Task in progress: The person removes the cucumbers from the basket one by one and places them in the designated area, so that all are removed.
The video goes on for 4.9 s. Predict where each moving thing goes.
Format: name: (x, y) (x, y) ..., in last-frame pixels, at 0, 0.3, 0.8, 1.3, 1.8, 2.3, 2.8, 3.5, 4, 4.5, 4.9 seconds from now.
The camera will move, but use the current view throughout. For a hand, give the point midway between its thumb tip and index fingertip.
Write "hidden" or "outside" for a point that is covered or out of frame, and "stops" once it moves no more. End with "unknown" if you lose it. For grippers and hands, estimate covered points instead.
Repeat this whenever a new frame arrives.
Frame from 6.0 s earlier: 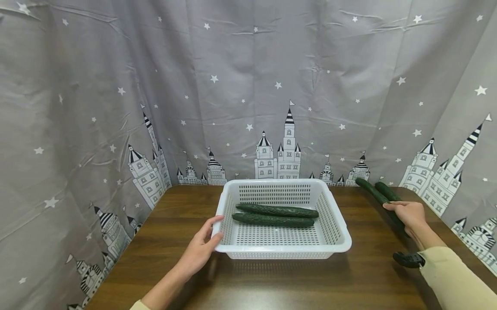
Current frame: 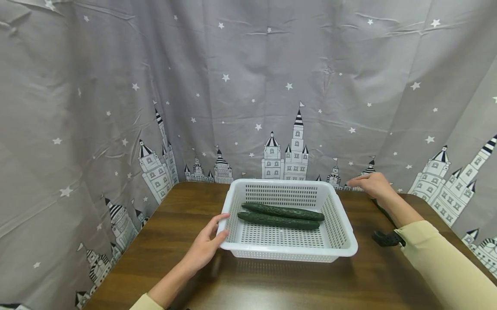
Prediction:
right hand: (337, 183) (323, 181) (304, 181) (291, 185) (282, 191) (277, 201) (277, 205) (277, 208) (278, 210) stops

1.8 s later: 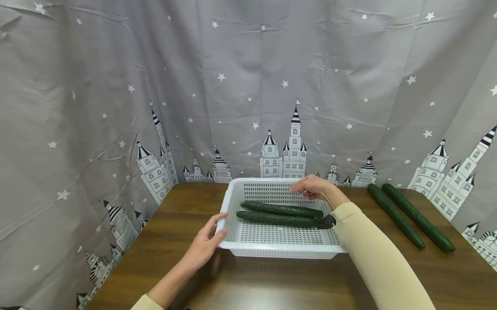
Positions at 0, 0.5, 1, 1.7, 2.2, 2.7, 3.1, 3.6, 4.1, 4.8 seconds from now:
green cucumber: (282, 210) (282, 210) (282, 210) (282, 210) (282, 210) (282, 211) (282, 212) (282, 210) (282, 205) (287, 192)
right hand: (280, 190) (275, 199) (276, 203) (276, 207) (277, 209) (277, 209) (278, 211) (278, 208) (277, 203) (281, 190)

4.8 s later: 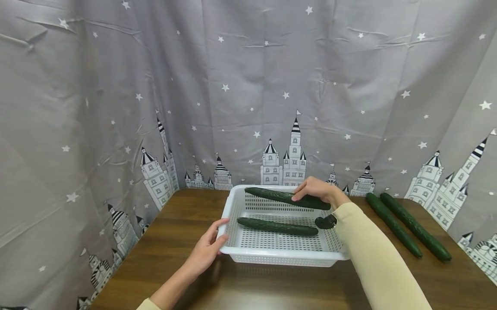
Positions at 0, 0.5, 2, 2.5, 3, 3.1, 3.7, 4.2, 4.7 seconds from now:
green cucumber: (287, 198) (301, 190) (353, 192) (364, 202) (370, 211) (371, 212) (371, 219) stops
right hand: (282, 196) (296, 188) (342, 189) (353, 201) unknown

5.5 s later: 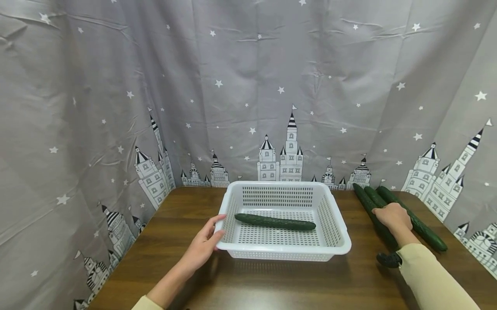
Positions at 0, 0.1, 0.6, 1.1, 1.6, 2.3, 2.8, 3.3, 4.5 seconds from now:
right hand: (369, 213) (368, 213) (366, 212) (363, 207) (351, 194) (327, 182) (308, 180) (292, 183) (273, 201)

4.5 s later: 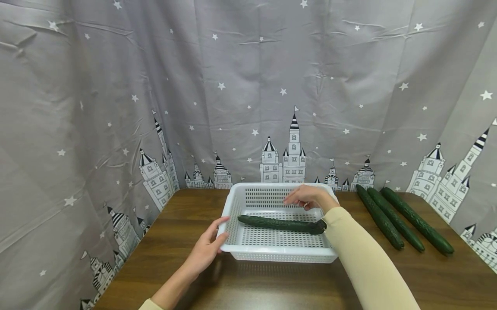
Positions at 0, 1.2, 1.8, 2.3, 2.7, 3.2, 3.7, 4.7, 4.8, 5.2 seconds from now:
green cucumber: (278, 225) (278, 225) (278, 224) (279, 224) (279, 221) (280, 220) (281, 220) (279, 216) (279, 216) (279, 210)
right hand: (275, 202) (272, 216) (273, 222) (273, 223) (273, 220) (273, 219) (274, 219) (273, 215) (273, 214) (273, 208)

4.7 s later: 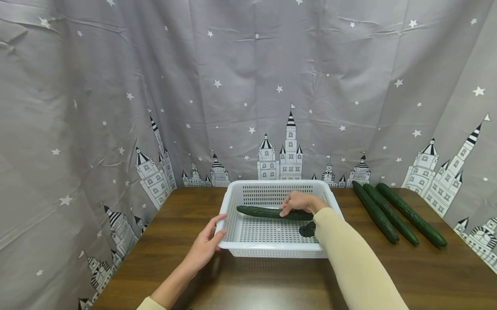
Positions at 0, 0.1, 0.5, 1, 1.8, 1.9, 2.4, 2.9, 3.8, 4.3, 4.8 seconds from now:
green cucumber: (276, 214) (276, 213) (276, 207) (279, 199) (294, 183) (298, 181) (313, 176) (329, 178) (346, 191) (349, 198) (349, 202)
right hand: (271, 212) (270, 211) (270, 205) (273, 197) (287, 181) (290, 179) (305, 175) (319, 177) (335, 192) (340, 198) (344, 199)

